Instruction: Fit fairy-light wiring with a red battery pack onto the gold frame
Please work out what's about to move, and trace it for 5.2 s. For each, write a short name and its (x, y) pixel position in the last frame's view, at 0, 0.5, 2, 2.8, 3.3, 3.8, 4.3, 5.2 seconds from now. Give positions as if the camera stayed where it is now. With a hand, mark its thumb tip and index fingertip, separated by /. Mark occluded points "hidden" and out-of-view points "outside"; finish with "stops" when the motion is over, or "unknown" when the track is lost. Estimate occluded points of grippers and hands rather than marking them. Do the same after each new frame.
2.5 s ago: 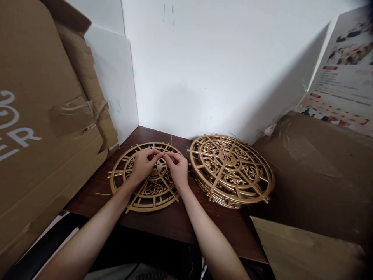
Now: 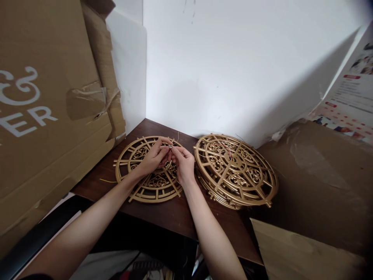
red cylindrical battery: (161, 158) (162, 160) (151, 152) (153, 153) (154, 154) (154, 153) (154, 161) (155, 167)
thin fairy-light wire: (171, 148) (170, 149) (157, 155) hidden hidden hidden (166, 148) (171, 148)
left hand: (171, 148)/(172, 146) (172, 148)/(172, 146) (156, 136)/(154, 139) (158, 138)/(154, 140) (159, 137)/(156, 139) (161, 137)/(157, 139) (167, 144)/(164, 144) (173, 151)/(169, 150)
right hand: (173, 149)/(172, 150) (173, 149)/(173, 149) (155, 162)/(156, 171) (149, 169)/(156, 179) (149, 168)/(155, 177) (149, 168)/(155, 177) (171, 149)/(166, 150) (173, 149)/(169, 149)

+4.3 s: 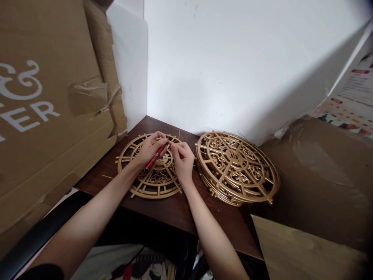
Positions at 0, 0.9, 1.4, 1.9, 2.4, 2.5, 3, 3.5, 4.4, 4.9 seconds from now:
red cylindrical battery: (156, 157) (157, 163) (163, 161) (163, 161) (163, 162) (162, 161) (162, 162) (161, 162) (155, 152) (155, 151)
thin fairy-light wire: (168, 145) (173, 145) (174, 145) (174, 145) (174, 145) (174, 145) (173, 145) (173, 146) (160, 151) (159, 147)
left hand: (169, 140)/(166, 141) (175, 147)/(171, 147) (176, 147)/(173, 144) (176, 147)/(172, 142) (175, 147)/(172, 142) (175, 147)/(172, 142) (174, 147)/(172, 143) (174, 146)/(171, 144) (164, 137)/(160, 139) (163, 136)/(159, 138)
right hand: (173, 145)/(168, 147) (175, 145)/(171, 146) (177, 144)/(173, 145) (177, 144)/(173, 146) (177, 144)/(174, 146) (177, 144)/(174, 146) (176, 145)/(173, 146) (176, 145)/(172, 147) (162, 151)/(151, 159) (160, 167)/(155, 159)

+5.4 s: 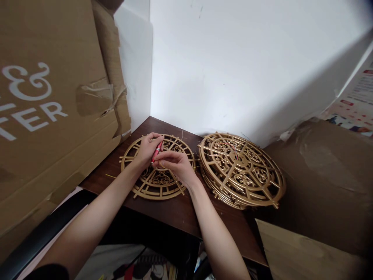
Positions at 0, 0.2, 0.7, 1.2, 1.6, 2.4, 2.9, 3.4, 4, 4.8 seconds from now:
right hand: (159, 164)/(157, 159) (160, 160)/(160, 158) (161, 157)/(161, 157) (155, 163)/(158, 165) (155, 163)/(158, 165) (156, 162)/(159, 165) (156, 163)/(159, 167) stops

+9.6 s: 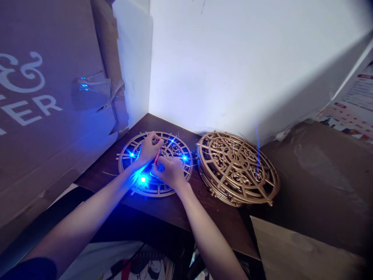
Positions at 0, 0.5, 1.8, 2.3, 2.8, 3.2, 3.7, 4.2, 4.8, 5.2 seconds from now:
red cylindrical battery: (157, 156) (157, 153) (154, 161) (155, 159) (153, 147) (157, 140) (157, 146) (158, 149) (157, 152) (156, 153)
thin fairy-light wire: (162, 150) (162, 150) (176, 147) (177, 146) (170, 135) (169, 136) (169, 145) (180, 145) stops
left hand: (163, 141)/(160, 141) (163, 139)/(158, 140) (174, 148)/(175, 149) (175, 149)/(173, 151) (169, 140)/(166, 143) (170, 139)/(168, 142) (162, 152)/(165, 148) (161, 156)/(169, 144) (162, 156)/(167, 152) (159, 156)/(168, 150)
right hand: (156, 165)/(158, 167) (154, 163)/(158, 169) (185, 143)/(178, 148) (191, 146)/(188, 144) (163, 153)/(161, 149) (160, 154)/(159, 155) (167, 149)/(168, 151) (171, 147)/(172, 150) stops

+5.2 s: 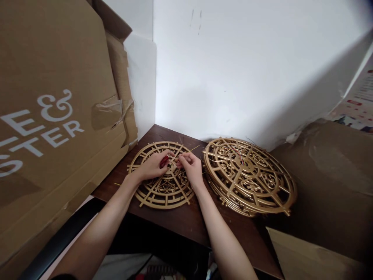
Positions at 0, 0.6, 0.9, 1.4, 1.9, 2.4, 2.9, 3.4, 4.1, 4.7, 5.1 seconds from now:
red cylindrical battery: (164, 162) (161, 155) (158, 154) (163, 159) (161, 157) (162, 156) (164, 160) (164, 159) (156, 160) (152, 166) (151, 167)
thin fairy-light wire: (188, 152) (190, 151) (189, 151) (187, 152) (183, 150) (180, 151) (179, 154) (173, 159) (159, 140) stops
left hand: (167, 165)/(175, 158) (169, 156)/(170, 155) (169, 153)/(168, 156) (175, 161)/(174, 162) (172, 155)/(168, 160) (172, 157)/(170, 157) (167, 164)/(172, 161) (171, 163)/(172, 161) (165, 146)/(167, 149) stops
right hand: (179, 155)/(180, 157) (181, 154)/(182, 153) (180, 154)/(181, 153) (180, 153)/(182, 153) (185, 152)/(183, 151) (180, 154)/(180, 151) (183, 156)/(188, 145) (183, 165)/(176, 164) (174, 163)/(167, 162) (175, 164)/(174, 165) (182, 159)/(179, 161)

